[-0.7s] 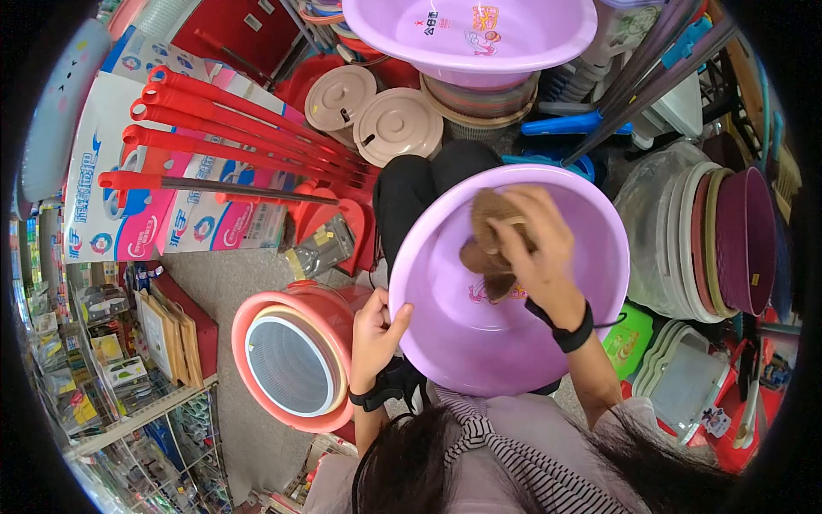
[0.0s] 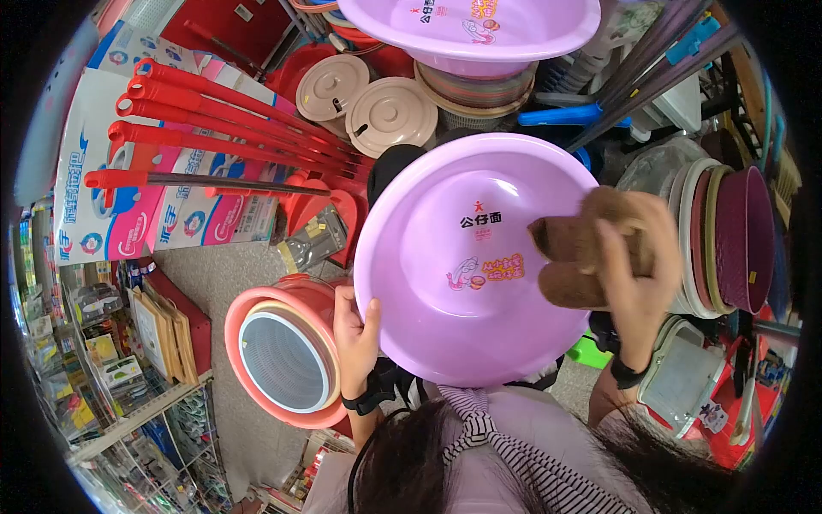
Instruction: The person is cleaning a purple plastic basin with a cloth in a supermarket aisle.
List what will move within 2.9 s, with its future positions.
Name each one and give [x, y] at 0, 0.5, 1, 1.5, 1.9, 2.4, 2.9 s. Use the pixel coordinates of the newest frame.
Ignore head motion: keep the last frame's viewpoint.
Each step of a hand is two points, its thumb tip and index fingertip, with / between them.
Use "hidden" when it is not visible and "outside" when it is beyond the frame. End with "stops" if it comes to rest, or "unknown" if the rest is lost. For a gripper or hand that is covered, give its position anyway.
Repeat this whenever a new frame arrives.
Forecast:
purple plastic basin: [483, 260] [488, 262] [490, 266] [491, 278] [491, 278] [495, 271] [488, 266]
brown cloth: [588, 251] [516, 246] [528, 241] [542, 302] [491, 330] [465, 268] [465, 269]
left hand: [373, 297]/[369, 297] [391, 314]/[380, 300] [387, 314]/[375, 305] [395, 327]/[382, 314] [389, 319]/[378, 311] [388, 311]/[377, 304] [382, 307]/[369, 301]
right hand: [604, 227]/[621, 203] [437, 216]/[445, 203] [488, 213]/[491, 206] [529, 270]/[529, 263] [460, 292]/[462, 291] [409, 274]/[408, 253] [413, 268]/[420, 255]

